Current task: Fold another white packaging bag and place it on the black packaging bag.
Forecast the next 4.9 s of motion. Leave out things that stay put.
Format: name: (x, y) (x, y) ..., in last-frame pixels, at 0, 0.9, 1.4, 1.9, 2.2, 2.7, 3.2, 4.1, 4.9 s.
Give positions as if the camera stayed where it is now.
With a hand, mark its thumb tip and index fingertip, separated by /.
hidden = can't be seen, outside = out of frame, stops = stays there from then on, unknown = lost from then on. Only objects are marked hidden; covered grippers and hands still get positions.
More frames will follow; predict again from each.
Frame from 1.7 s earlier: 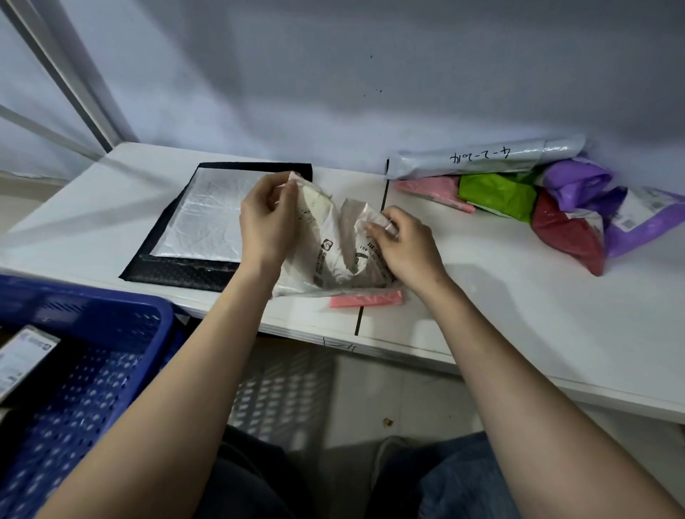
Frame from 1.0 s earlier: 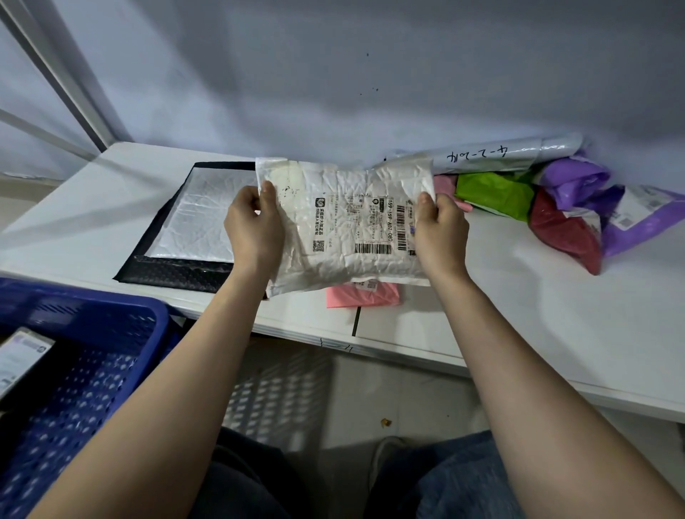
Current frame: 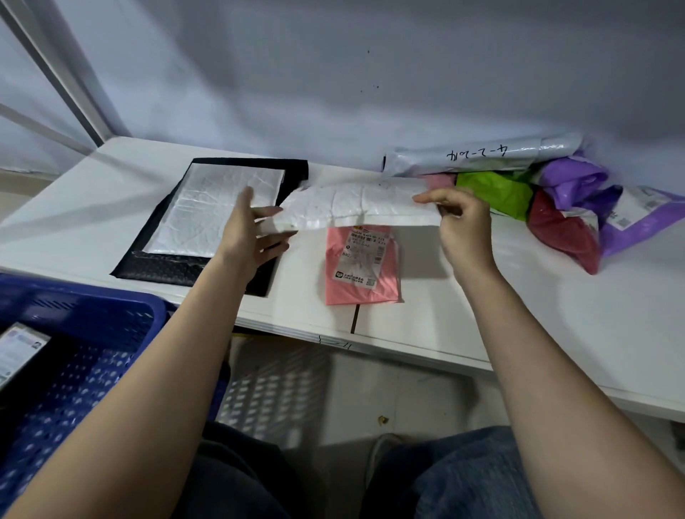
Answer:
white padded packaging bag: (359, 204) (356, 271) (358, 275) (357, 275) (357, 275) (357, 274) (343, 247) (222, 186) (204, 207)
left hand: (259, 194)/(283, 212) (348, 267)/(345, 237) (348, 276)/(347, 246) (349, 277)/(347, 247) (350, 279)/(347, 248) (315, 262)/(296, 241) (296, 218)/(303, 210) (188, 230)/(180, 228) (217, 244)/(202, 228)
right hand: (437, 217)/(414, 198) (364, 255)/(369, 226) (362, 269)/(365, 243) (362, 273)/(365, 246) (362, 273)/(365, 246) (372, 266)/(372, 237) (397, 246)/(400, 199) (278, 207)/(276, 202) (250, 252)/(249, 224)

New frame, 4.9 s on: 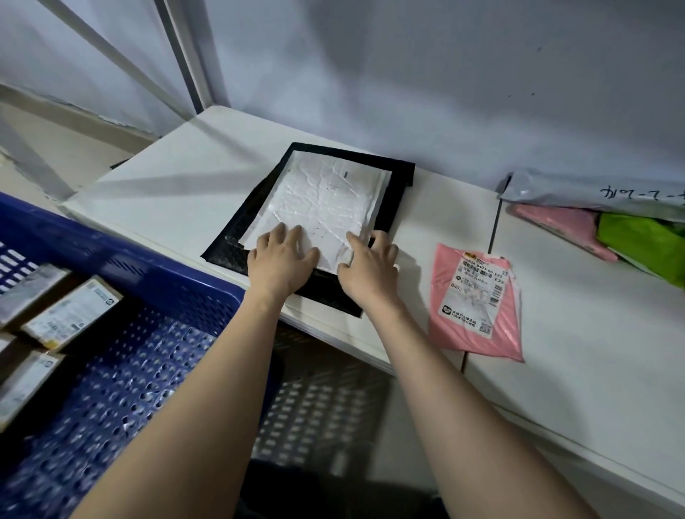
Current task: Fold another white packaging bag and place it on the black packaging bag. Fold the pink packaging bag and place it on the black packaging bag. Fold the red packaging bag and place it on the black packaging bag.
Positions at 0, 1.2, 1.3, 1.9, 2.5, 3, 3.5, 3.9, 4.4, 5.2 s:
white padded packaging bag: (321, 208) (289, 248) stops
pink packaging bag with label: (476, 301) (477, 302) (478, 304) (446, 244) (371, 208) (327, 203) stops
left hand: (313, 245)/(298, 222) (461, 285)/(443, 255) (458, 286)/(448, 256) (407, 238)/(427, 219) (332, 213)/(335, 189) (320, 233)/(317, 217) (323, 246)/(316, 230) (337, 237)/(326, 201) (413, 263)/(405, 217) (648, 304)/(646, 251)
right hand: (348, 262)/(351, 229) (510, 299)/(514, 262) (507, 302)/(514, 258) (477, 266)/(488, 256) (371, 235)/(383, 221) (339, 230)/(342, 222) (336, 254)/(331, 235) (368, 247)/(369, 206) (503, 256)/(517, 205) outside

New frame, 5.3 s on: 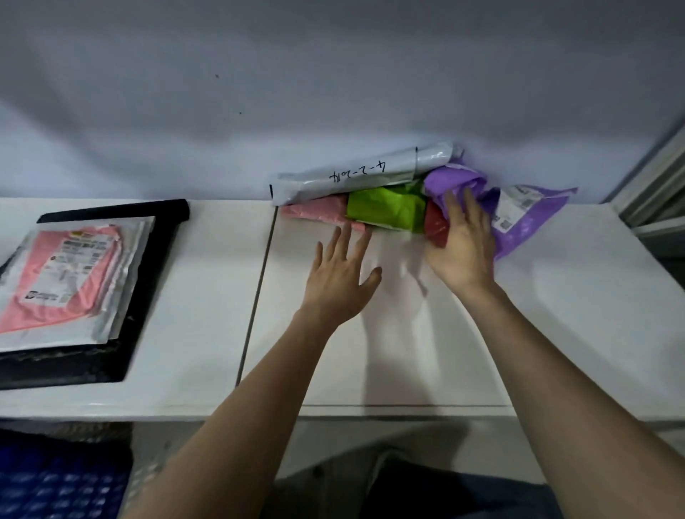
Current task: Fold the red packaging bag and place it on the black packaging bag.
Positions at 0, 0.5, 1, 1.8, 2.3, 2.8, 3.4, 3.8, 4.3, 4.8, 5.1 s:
red packaging bag: (436, 225) (432, 229) (288, 229) (276, 299) (270, 315) (272, 321) (272, 322) (273, 323) (275, 322) (274, 322) (284, 324)
left hand: (378, 266)/(366, 223) (369, 270)/(362, 227) (199, 209)/(233, 217) (215, 277)/(215, 250) (251, 282)/(246, 264) (255, 313)/(258, 278) (255, 317)/(255, 278) (259, 317)/(259, 280) (267, 324)/(268, 286) (262, 307)/(245, 275) (245, 308)/(246, 275)
right hand: (430, 240)/(450, 190) (456, 222)/(453, 217) (343, 194)/(338, 198) (326, 257)/(337, 239) (273, 281)/(280, 260) (269, 304)/(280, 274) (270, 308)/(281, 275) (270, 309)/(282, 275) (270, 309)/(276, 276) (272, 304)/(283, 270) (313, 303)/(324, 270)

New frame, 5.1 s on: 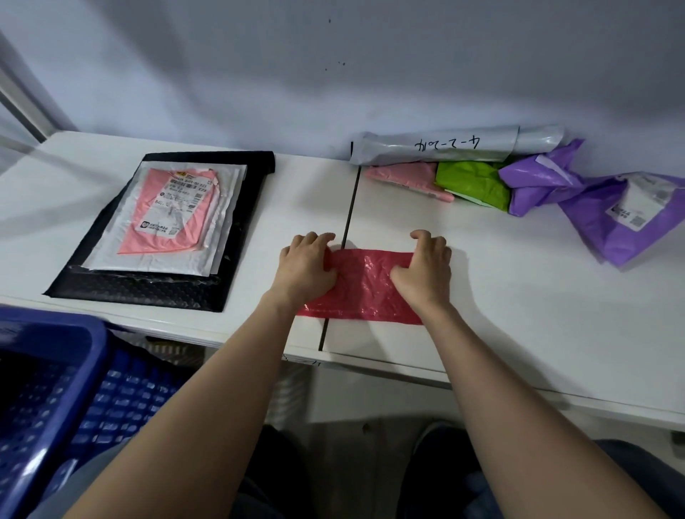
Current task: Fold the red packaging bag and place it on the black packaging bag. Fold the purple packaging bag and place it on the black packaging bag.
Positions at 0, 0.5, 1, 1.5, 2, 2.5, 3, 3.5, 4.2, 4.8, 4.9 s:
red packaging bag: (363, 285) (314, 211) (169, 170) (192, 211) (189, 212) (172, 213) stops
purple packaging bag with label: (626, 213) (626, 213) (626, 213) (626, 213) (626, 213) (626, 213) (626, 213) (626, 213) (627, 207) (627, 172) (578, 175)
left hand: (332, 264)/(334, 232) (262, 202)/(268, 191) (143, 180)/(145, 152) (172, 221)/(173, 199) (191, 225)/(187, 207) (242, 186)/(232, 141) (421, 205)/(418, 154) (515, 240)/(512, 194) (545, 262)/(546, 221) (539, 210)/(527, 168) (520, 199)/(514, 187)
right hand: (399, 268)/(412, 237) (348, 219)/(340, 204) (190, 226)/(178, 209) (176, 262)/(178, 249) (202, 257)/(194, 240) (301, 197)/(295, 166) (502, 208)/(506, 176) (605, 243)/(624, 216) (625, 249)/(655, 232) outside outside

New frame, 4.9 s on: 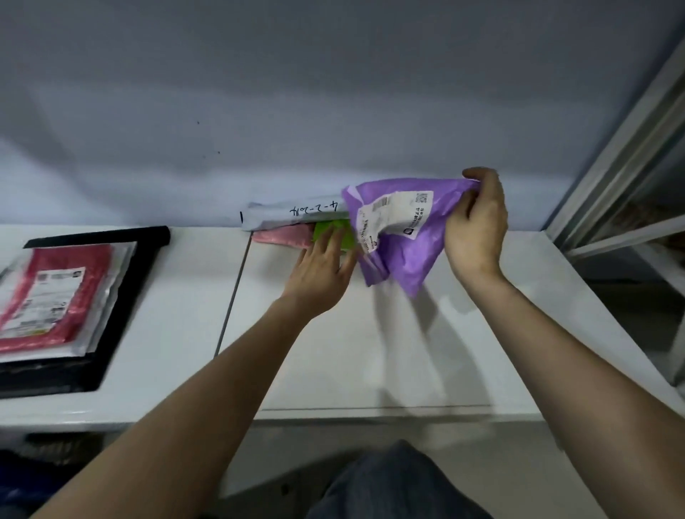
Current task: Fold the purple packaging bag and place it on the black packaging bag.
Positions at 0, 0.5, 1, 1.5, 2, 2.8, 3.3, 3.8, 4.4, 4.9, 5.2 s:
purple packaging bag with label: (400, 227) (277, 265) (278, 282) (282, 328) (280, 328) (280, 336) stops
left hand: (348, 251)/(350, 241) (214, 255)/(212, 259) (203, 270)/(201, 261) (219, 316)/(195, 308) (246, 321)/(249, 289) (247, 331)/(253, 298) (246, 333)/(253, 300) (247, 334)/(254, 301) (249, 333)/(253, 302) stops
right hand: (473, 194)/(466, 174) (308, 232)/(320, 232) (299, 273)/(307, 264) (312, 322)/(316, 295) (258, 317)/(266, 288) (258, 326)/(265, 295) stops

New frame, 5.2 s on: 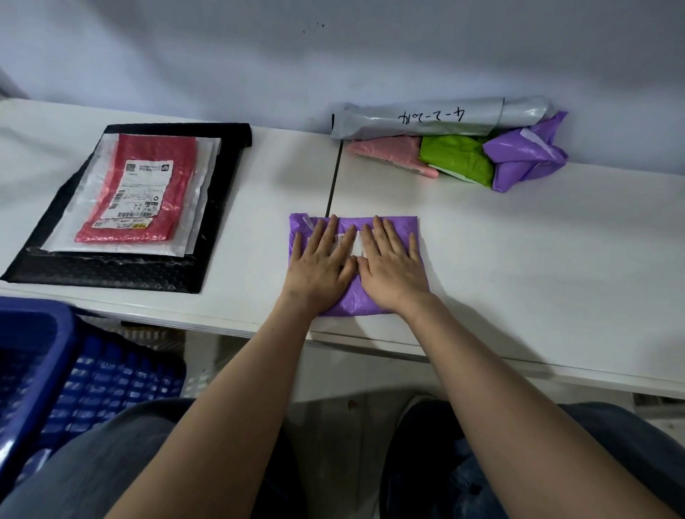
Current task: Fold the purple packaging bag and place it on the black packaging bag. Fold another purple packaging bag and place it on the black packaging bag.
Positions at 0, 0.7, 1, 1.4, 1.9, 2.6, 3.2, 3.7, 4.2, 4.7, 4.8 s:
purple packaging bag with label: (356, 263) (359, 264) (354, 254) (329, 169) (323, 156) (227, 124) (130, 173) (137, 185) stops
left hand: (355, 256)/(351, 223) (307, 259)/(282, 279) (320, 245)/(303, 240) (322, 175)/(324, 123) (290, 112)/(288, 93) (193, 167)/(168, 149) (74, 195)/(55, 154) (171, 203)/(160, 183) (191, 174)/(165, 134) (370, 154)/(345, 103) (403, 152)/(381, 98)
right hand: (360, 253)/(366, 220) (417, 252)/(426, 234) (394, 257)/(408, 238) (386, 208)/(410, 172) (356, 212)/(366, 169) (275, 174)/(277, 161) (175, 214)/(166, 188) (173, 236)/(178, 209) (237, 195)/(237, 166) (420, 155)/(412, 139) (443, 152)/(446, 139)

